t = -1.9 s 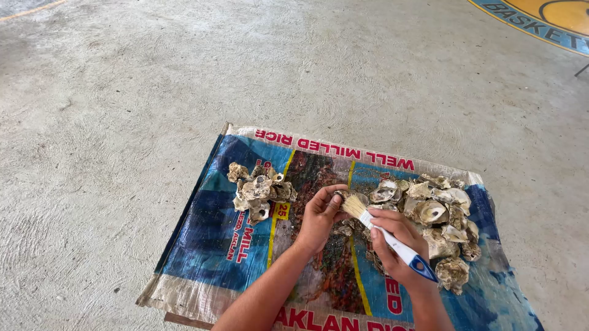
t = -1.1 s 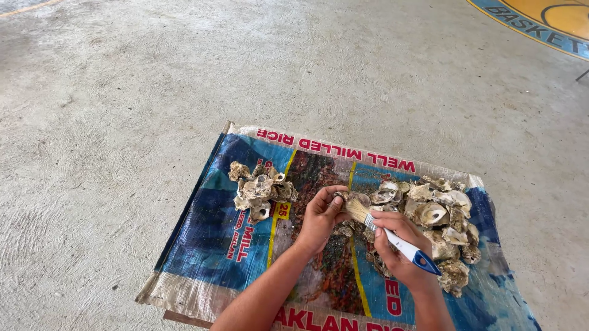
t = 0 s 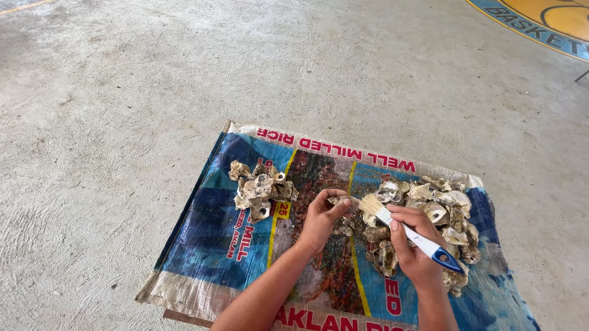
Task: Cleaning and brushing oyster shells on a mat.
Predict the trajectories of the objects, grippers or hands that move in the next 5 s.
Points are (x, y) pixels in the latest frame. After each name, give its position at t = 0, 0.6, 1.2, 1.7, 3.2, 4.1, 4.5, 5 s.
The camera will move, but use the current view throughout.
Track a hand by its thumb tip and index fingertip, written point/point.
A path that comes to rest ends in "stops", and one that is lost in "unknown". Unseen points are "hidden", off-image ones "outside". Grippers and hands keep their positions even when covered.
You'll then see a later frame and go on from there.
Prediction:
white and blue paintbrush: (410, 234) (419, 232) (395, 229) (398, 231) (400, 231) (397, 228) stops
oyster shell: (344, 202) (349, 197) (353, 201) stops
left hand: (347, 201)/(345, 194) (347, 207)/(340, 178) (356, 215)/(352, 185) stops
right hand: (395, 220)/(393, 215) (404, 220)/(404, 213) (382, 220)/(383, 214) (383, 220)/(385, 214) (383, 221)/(390, 214) (381, 220)/(385, 214) (379, 222)/(381, 216) (383, 225)/(387, 215)

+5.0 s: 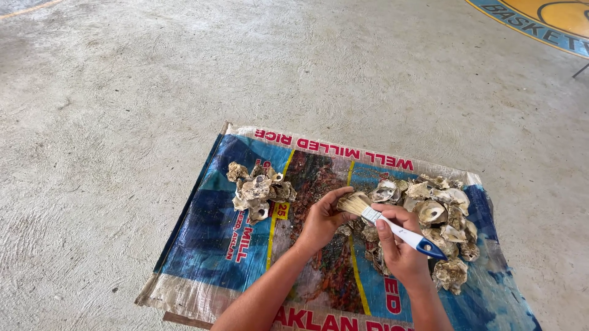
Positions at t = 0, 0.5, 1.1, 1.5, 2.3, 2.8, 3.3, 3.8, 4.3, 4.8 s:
white and blue paintbrush: (392, 227) (402, 227) (405, 225) (406, 217) (407, 217) (401, 222) (405, 223) (401, 229) (401, 230) (409, 232)
right hand: (381, 224)/(385, 215) (387, 222)/(397, 209) (390, 220)/(398, 208) (395, 214)/(398, 204) (394, 215)/(404, 203) (387, 219)/(392, 206) (395, 221)/(405, 210) (390, 225)/(400, 215) (387, 228)/(399, 213) (395, 226)/(405, 215)

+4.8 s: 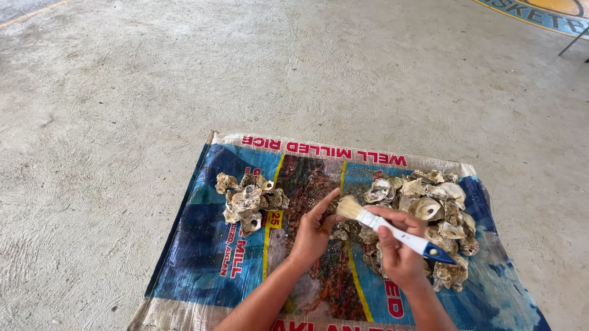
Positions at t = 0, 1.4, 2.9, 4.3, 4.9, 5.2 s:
white and blue paintbrush: (396, 233) (400, 228) (399, 228) (395, 238) (379, 239) (392, 234)
oyster shell: (345, 206) (342, 204) (339, 199) (332, 205) (338, 201) (332, 197)
left hand: (341, 218)/(338, 189) (338, 216)/(334, 184) (334, 208)/(334, 182) (332, 204)/(336, 202) (326, 199)/(335, 202) (320, 194)/(330, 197)
right hand: (382, 227)/(392, 216) (386, 223)/(398, 214) (385, 223)/(398, 212) (381, 231)/(394, 222) (365, 235)/(375, 224) (377, 229)/(388, 219)

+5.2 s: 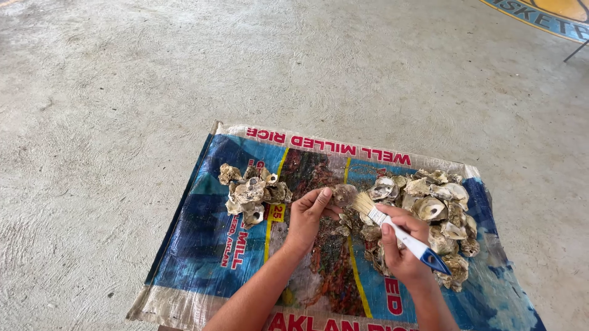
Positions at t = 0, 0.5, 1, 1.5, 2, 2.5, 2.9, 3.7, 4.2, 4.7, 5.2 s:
white and blue paintbrush: (400, 234) (399, 236) (398, 232) (429, 216) (444, 213) (426, 215) (435, 217) (373, 222) (381, 227) (396, 231) (371, 239)
oyster shell: (341, 195) (339, 195) (341, 192) (261, 156) (260, 167) (255, 170) stops
oyster shell: hidden (350, 216) (350, 216) (350, 216) (350, 216) (355, 208) (359, 202) (329, 198) stops
left hand: (327, 192)/(337, 195) (325, 191)/(335, 193) (326, 189)/(335, 186) (269, 169)/(263, 157) (275, 171)/(265, 166) (380, 227)/(350, 211) (352, 213)/(354, 193) (332, 209)/(332, 189) (332, 212)/(333, 188) (328, 206)/(328, 185) (324, 205)/(331, 175)
right hand: (384, 228)/(397, 219) (382, 230)/(394, 222) (383, 224)/(394, 219) (415, 209)/(427, 202) (430, 207)/(440, 200) (412, 207)/(413, 202) (424, 211)/(427, 201) (363, 220)/(365, 215) (368, 223)/(372, 218) (384, 227)/(385, 220) (360, 236)/(362, 224)

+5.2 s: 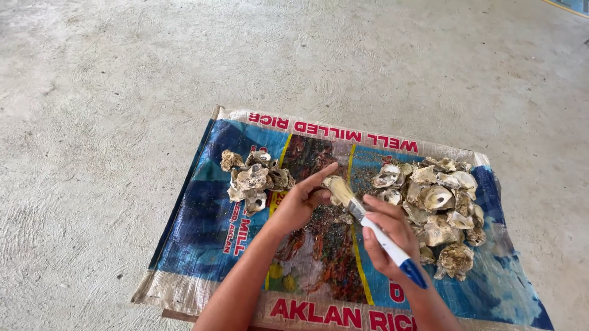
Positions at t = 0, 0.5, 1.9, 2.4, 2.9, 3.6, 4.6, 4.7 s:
white and blue paintbrush: (375, 232) (370, 229) (357, 238) (357, 240) (366, 240) (365, 238) (399, 231) (392, 225)
left hand: (328, 197)/(335, 166) (327, 194)/(336, 174) (323, 193)/(336, 172) (324, 195)/(338, 173) (323, 196)/(336, 171) (328, 195)/(340, 169) (337, 202)/(342, 171) (333, 205)/(344, 179)
right hand: (365, 228)/(367, 216) (358, 229)/(356, 216) (348, 236)/(343, 225) (349, 240)/(344, 228) (353, 237)/(348, 228) (352, 233)/(350, 225) (392, 231)/(389, 217) (382, 223)/(379, 213)

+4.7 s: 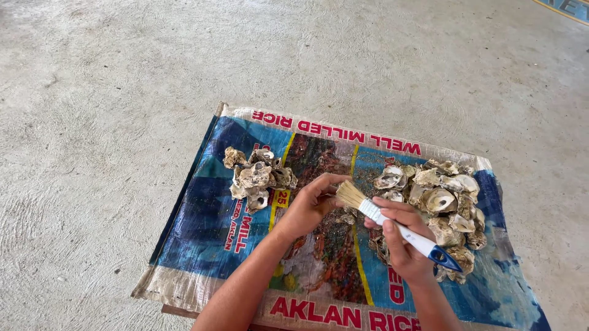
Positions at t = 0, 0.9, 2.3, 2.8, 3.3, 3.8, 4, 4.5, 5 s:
white and blue paintbrush: (398, 227) (416, 227) (392, 225) (376, 232) (390, 233) (393, 232) (389, 228) (398, 230) (393, 230)
oyster shell: (342, 192) (342, 191) (332, 185) (331, 189) (335, 191) (335, 193) (336, 193) (342, 197) (341, 198)
left hand: (339, 205)/(351, 180) (330, 190)/(343, 181) (326, 183)/(333, 177) (329, 184)/(338, 181) (331, 185)/(340, 180) (330, 189)/(343, 183) (329, 191)/(344, 183) (324, 207)/(351, 182) (318, 211)/(351, 181)
right hand: (389, 224)/(385, 215) (409, 221)/(407, 210) (378, 218)/(379, 214) (364, 228)/(365, 221) (377, 227)/(379, 221) (381, 228)/(380, 221) (380, 225)/(378, 220) (387, 226)/(385, 218) (380, 224)/(381, 218)

